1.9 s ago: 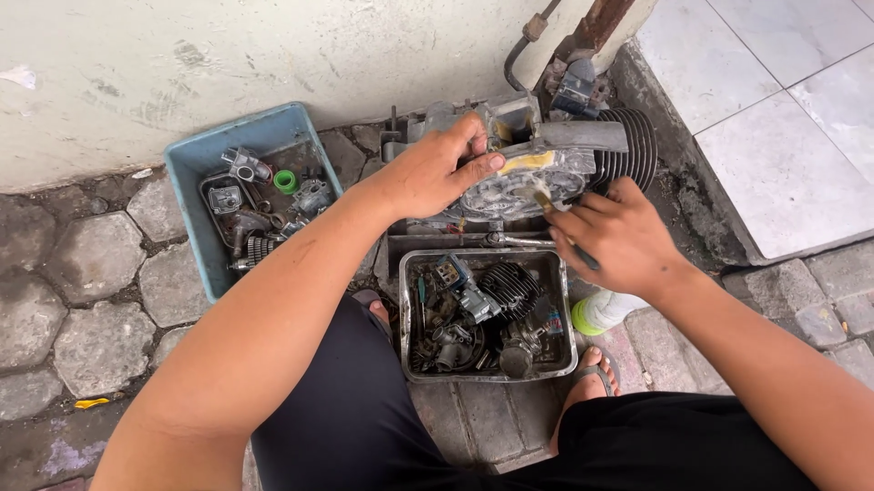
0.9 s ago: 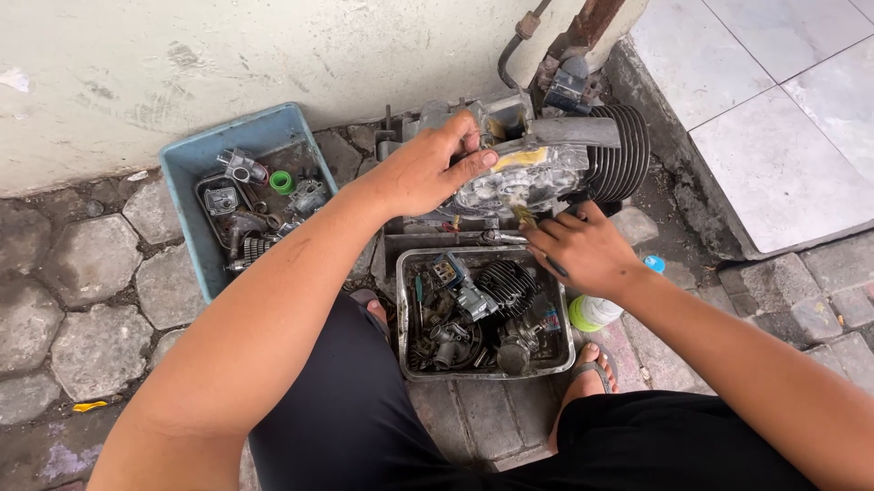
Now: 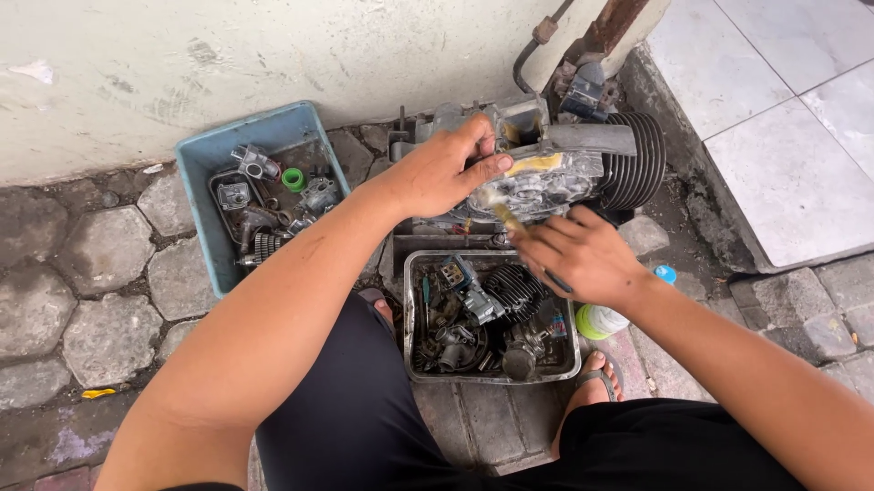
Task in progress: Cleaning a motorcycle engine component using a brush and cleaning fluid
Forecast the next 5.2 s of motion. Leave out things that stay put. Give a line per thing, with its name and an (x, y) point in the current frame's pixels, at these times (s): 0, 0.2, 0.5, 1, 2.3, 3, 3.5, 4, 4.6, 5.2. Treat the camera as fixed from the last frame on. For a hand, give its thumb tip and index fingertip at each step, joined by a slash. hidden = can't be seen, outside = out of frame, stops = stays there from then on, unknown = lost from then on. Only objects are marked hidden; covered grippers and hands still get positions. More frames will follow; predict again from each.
small cleaning brush with dark handle: (523, 237) (531, 242) (516, 239) (502, 241) (526, 234) (559, 229) (570, 226) (579, 224) (573, 239) (564, 238)
right hand: (524, 257)/(525, 248) (528, 250)/(534, 246) (514, 254)/(513, 246) (505, 258)/(505, 252) (522, 249)/(528, 245) (556, 243)/(562, 238) (566, 236)/(571, 233) (572, 238)/(578, 233) (575, 258)/(578, 255) (556, 256)/(564, 248)

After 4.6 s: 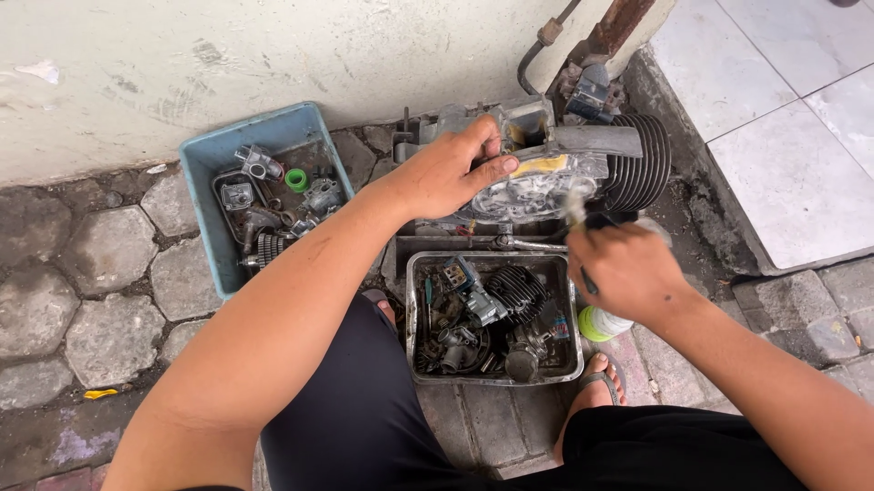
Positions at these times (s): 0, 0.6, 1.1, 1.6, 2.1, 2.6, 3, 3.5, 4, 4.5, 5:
small cleaning brush with dark handle: (579, 240) (569, 239) (503, 246) (518, 234) (500, 229) (514, 242) (532, 235) (509, 247) (528, 245) (557, 234) (551, 230)
right hand: (581, 259)/(584, 256) (561, 257)/(569, 249) (510, 264)/(508, 255) (518, 249)/(523, 245) (491, 240)/(498, 234) (505, 254)/(510, 244) (529, 246)/(535, 238) (513, 264)/(510, 254) (528, 258)/(525, 248) (550, 247)/(561, 241) (553, 249)/(557, 242)

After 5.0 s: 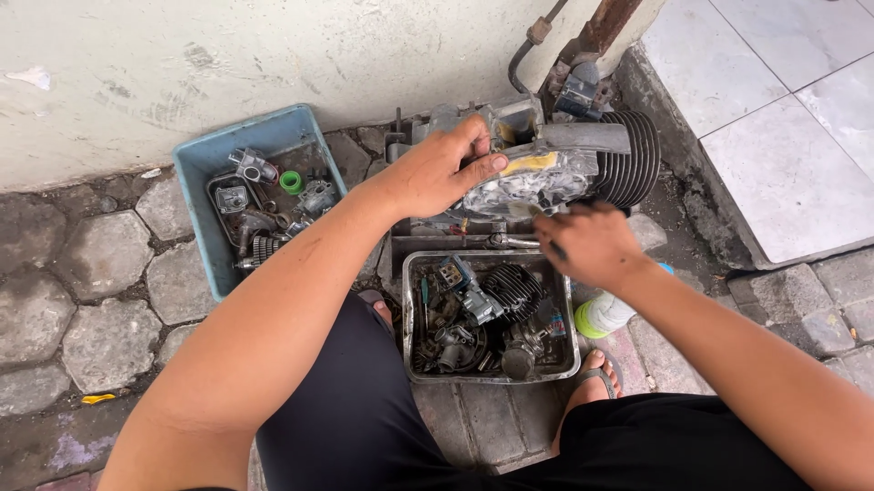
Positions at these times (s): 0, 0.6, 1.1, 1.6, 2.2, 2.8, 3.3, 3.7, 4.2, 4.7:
small cleaning brush with dark handle: (542, 228) (535, 242) (550, 231) (518, 235) (519, 237) (519, 246) (549, 224) (600, 213) (586, 215) (534, 246)
right hand: (544, 247)/(547, 240) (532, 250)/(532, 239) (544, 237)/(548, 228) (511, 239)/(512, 231) (514, 251)/(520, 236) (515, 251)/(513, 239) (542, 241)/(547, 238) (592, 215)/(594, 212) (584, 223)/(590, 227) (531, 261)/(532, 251)

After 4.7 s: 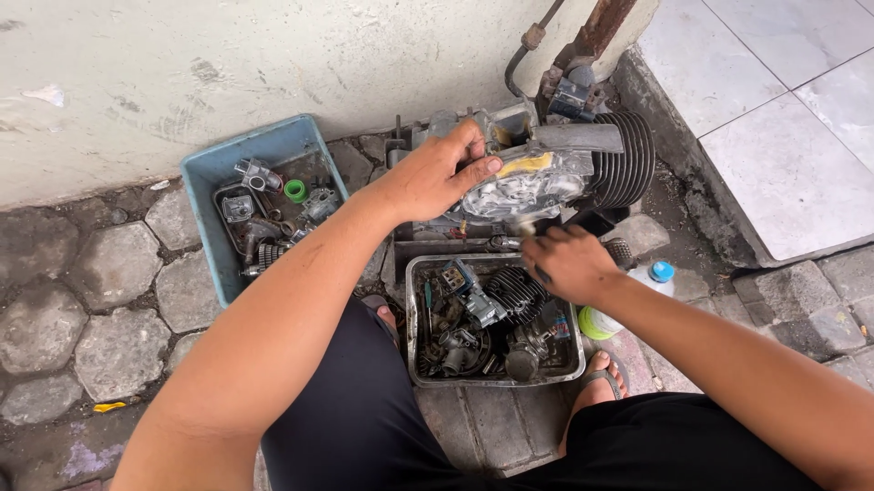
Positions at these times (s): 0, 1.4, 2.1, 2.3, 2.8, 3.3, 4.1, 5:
small cleaning brush with dark handle: (533, 247) (477, 247) (474, 247) (488, 247) (518, 246) (549, 232) (482, 246) (492, 249)
right hand: (530, 261)/(531, 252) (467, 253)/(470, 243) (474, 263)/(472, 248) (487, 257)/(486, 242) (519, 257)/(519, 248) (546, 259)/(547, 235) (470, 249)/(466, 238) (499, 259)/(493, 251)

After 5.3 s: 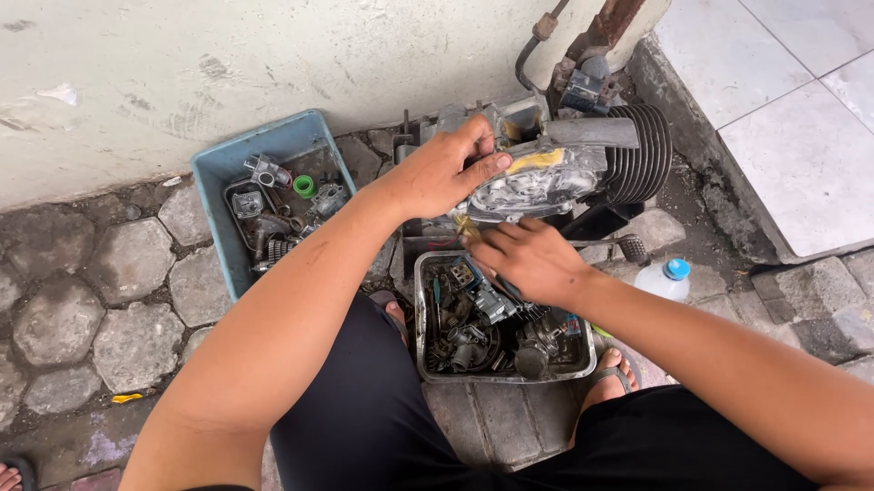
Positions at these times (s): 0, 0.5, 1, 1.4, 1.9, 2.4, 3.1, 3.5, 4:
small cleaning brush with dark handle: (478, 247) (497, 243) (511, 235) (509, 236) (512, 234) (544, 229) (541, 236) (546, 232) (586, 226)
right hand: (483, 263)/(479, 252) (494, 249)/(503, 242) (506, 239)/(505, 234) (506, 240)/(507, 238) (514, 242)/(511, 236) (546, 242)/(546, 240) (539, 248)/(543, 242) (538, 251)/(545, 239) (577, 225)/(587, 221)

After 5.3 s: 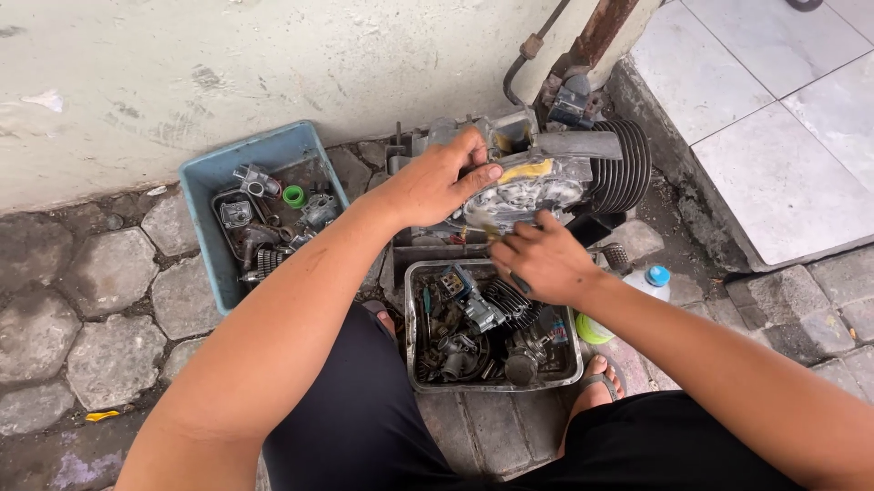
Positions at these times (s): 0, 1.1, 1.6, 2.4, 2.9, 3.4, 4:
small cleaning brush with dark handle: (501, 250) (561, 233) (539, 239) (544, 238) (537, 255) (565, 229) (542, 249)
right hand: (495, 265)/(503, 257) (550, 231)/(553, 227) (537, 258)/(544, 254) (541, 254)/(549, 248) (532, 262)/(535, 257) (554, 236)/(563, 230) (535, 260)/(541, 259)

